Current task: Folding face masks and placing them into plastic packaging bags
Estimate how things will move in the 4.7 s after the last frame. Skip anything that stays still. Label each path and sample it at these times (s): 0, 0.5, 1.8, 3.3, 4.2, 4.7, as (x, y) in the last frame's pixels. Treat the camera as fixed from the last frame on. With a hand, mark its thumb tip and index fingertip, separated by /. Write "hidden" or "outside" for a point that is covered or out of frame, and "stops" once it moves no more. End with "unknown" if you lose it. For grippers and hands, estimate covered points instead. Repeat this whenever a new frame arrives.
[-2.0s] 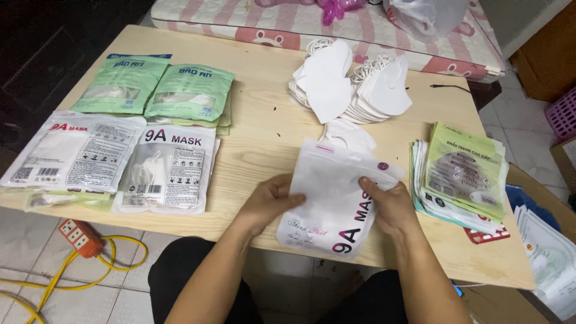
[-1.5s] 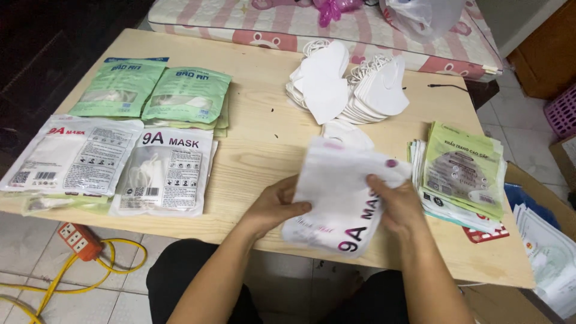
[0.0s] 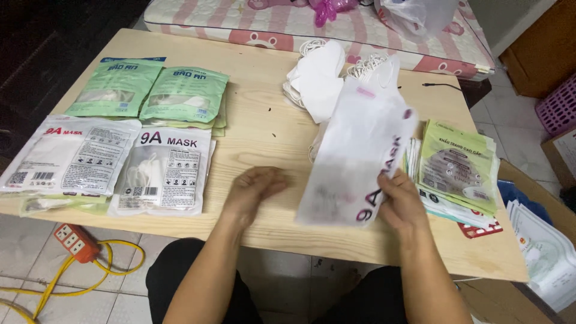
white 9A mask bag: (358, 155) (324, 221) (311, 194) (166, 163) stops
left hand: (275, 173)/(278, 168) (312, 212)/(316, 189) (256, 158)/(257, 153) (281, 166)/(282, 154) (311, 187)/(314, 174) (296, 174)/(304, 179)
right hand: (381, 176)/(382, 174) (310, 204)/(308, 204) (329, 197)/(329, 188) (360, 149)/(364, 141) (322, 187)/(317, 180) (345, 157)/(356, 136)

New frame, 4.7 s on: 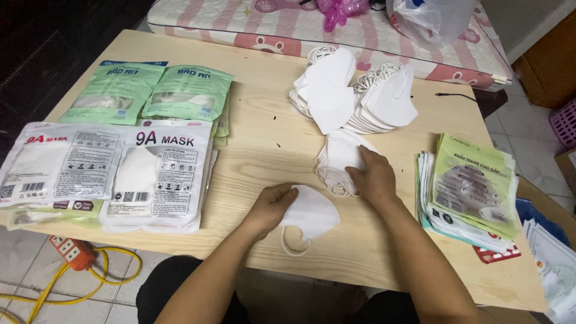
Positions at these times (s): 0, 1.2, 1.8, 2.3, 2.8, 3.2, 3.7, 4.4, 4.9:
stack of folded white masks: (311, 212) (304, 223) (309, 218) (308, 211) (302, 206) (292, 208) (310, 219) (312, 215) (310, 211)
folded white mask: (347, 159) (328, 212) (316, 214) (310, 209) (303, 204) hidden hidden hidden hidden
folded white mask: hidden (348, 167) (348, 167) (348, 182) (354, 180) (329, 210) (315, 215) (318, 213) (311, 210)
left hand: (297, 188)/(305, 192) (293, 187)/(301, 185) (298, 188)/(306, 188) (291, 187)/(298, 186) (286, 185)/(292, 183) (292, 184)/(298, 182) stops
right hand: (350, 170)/(361, 148) (334, 200)/(337, 191) (320, 199)/(321, 195) (356, 182)/(365, 164) (363, 175)/(368, 166) (341, 196)/(342, 181) (325, 202)/(326, 192) (327, 199)/(328, 193) (345, 166)/(346, 163)

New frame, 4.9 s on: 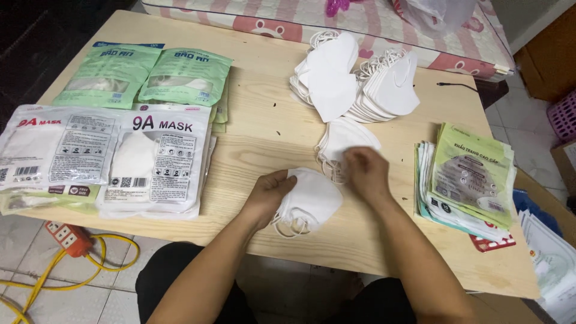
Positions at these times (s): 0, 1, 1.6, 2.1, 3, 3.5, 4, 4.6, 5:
stack of folded white masks: (310, 200) (303, 198) (299, 191) (309, 203) (312, 200) (306, 193) (302, 191) (308, 203) (305, 203)
small pile of white masks: (347, 141) (347, 141) (347, 141) (347, 141) (347, 141) (347, 141) (334, 160) (339, 169) (348, 163)
folded white mask: (313, 197) (301, 197) (295, 190) hidden hidden hidden hidden hidden hidden
folded white mask: (349, 141) (345, 151) (349, 183) (318, 196) (318, 196) (307, 190) (302, 188) (310, 201) (308, 201)
folded white mask: hidden hidden hidden (349, 143) (349, 143) (349, 143) (341, 160) (344, 169) (349, 176)
left hand: (296, 177)/(302, 173) (293, 176)/(297, 172) (289, 172)/(293, 168) (291, 174)/(299, 172) (293, 174)/(299, 169) (290, 175)/(289, 160) (281, 175)/(291, 164) (294, 190)/(302, 183) (294, 188)/(302, 180)
right hand: (346, 156)/(347, 152) (362, 156)/(367, 150) (368, 166)/(369, 156) (333, 185)/(333, 178) (333, 185)/(331, 178) (349, 153)/(352, 148) (334, 161)/(344, 143) (347, 176)/(354, 153) (363, 165)/(364, 157)

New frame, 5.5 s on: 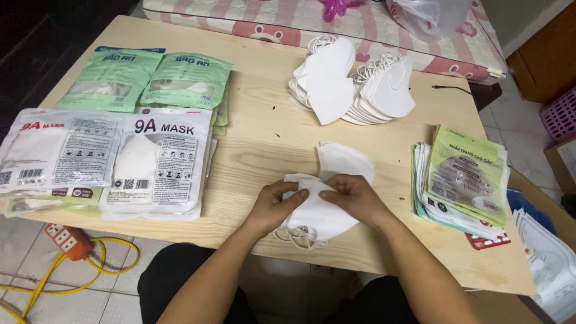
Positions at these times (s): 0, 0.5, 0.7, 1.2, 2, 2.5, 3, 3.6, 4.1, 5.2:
stack of folded white masks: (309, 214) (307, 208) (306, 208) (303, 207) (301, 207) (297, 197) (296, 199) (293, 198) (306, 200) (289, 177)
folded white mask: (322, 212) (310, 206) (310, 207) (307, 206) hidden hidden hidden hidden hidden hidden
folded white mask: (347, 163) (342, 167) (340, 168) (344, 173) (326, 205) (350, 190) (325, 200) (322, 185) (317, 198) (289, 173)
folded white mask: hidden hidden hidden hidden (329, 238) (329, 238) (329, 238) (329, 238) (329, 238) (326, 195)
left hand: (307, 193)/(308, 188) (294, 185)/(297, 185) (292, 185)/(295, 187) (289, 185)/(293, 186) (288, 179)/(297, 186) (281, 177)/(291, 183) (285, 176)/(296, 180) (282, 180)/(288, 183) (283, 177)/(292, 184) (261, 158)/(268, 161)
right hand: (320, 198)/(320, 191) (348, 174)/(355, 153) (348, 174)/(357, 152) (357, 167)/(360, 162) (335, 193)/(333, 185) (365, 176)/(363, 167) (327, 189)/(327, 181) (340, 178)/(339, 171) (326, 187)/(325, 180) (333, 199)/(334, 203)

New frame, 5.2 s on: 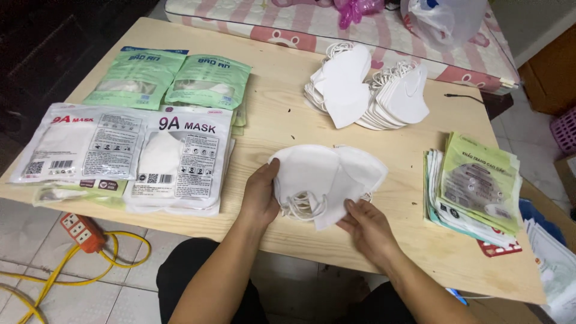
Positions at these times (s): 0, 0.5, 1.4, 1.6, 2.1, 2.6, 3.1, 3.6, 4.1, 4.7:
stack of folded white masks: (304, 177) (310, 191) (309, 207) (321, 205) (321, 196) (323, 201) (324, 202) (335, 211) (321, 213) (317, 217)
folded white mask: (340, 196) (363, 212) (314, 204) hidden hidden hidden hidden hidden hidden hidden
left hand: (278, 159)/(285, 161) (304, 178)/(309, 175) (297, 187)/(287, 165) (297, 175)/(304, 172) (285, 173)/(302, 164) (292, 173)/(308, 169) (318, 188)/(317, 182) (322, 191)/(325, 184) (301, 166)/(310, 181) (297, 168)/(306, 187)
right hand: (347, 200)/(348, 204) (365, 197)/(365, 191) (329, 221)/(315, 200) (330, 215)/(326, 191) (319, 223)/(323, 192) (325, 213)/(327, 190) (347, 213)/(328, 184) (345, 208)/(343, 195) (317, 222)/(326, 206) (338, 216)/(331, 197)

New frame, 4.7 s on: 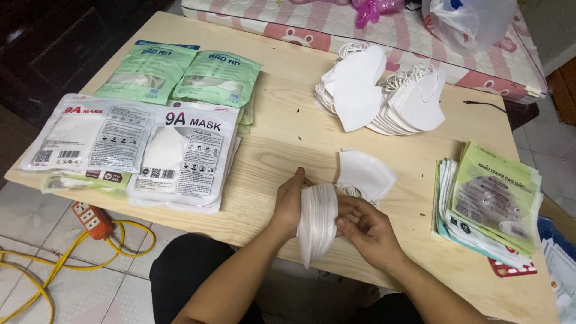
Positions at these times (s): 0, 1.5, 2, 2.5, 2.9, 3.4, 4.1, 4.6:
left hand: (301, 169)/(309, 189) (310, 173)/(313, 193) stops
right hand: (339, 221)/(333, 201) (334, 222)/(332, 205) (325, 237)/(328, 208) (336, 222)/(334, 195) (335, 222)/(330, 213) (333, 221)/(327, 205) (333, 222)/(325, 205) (332, 228)/(337, 184)

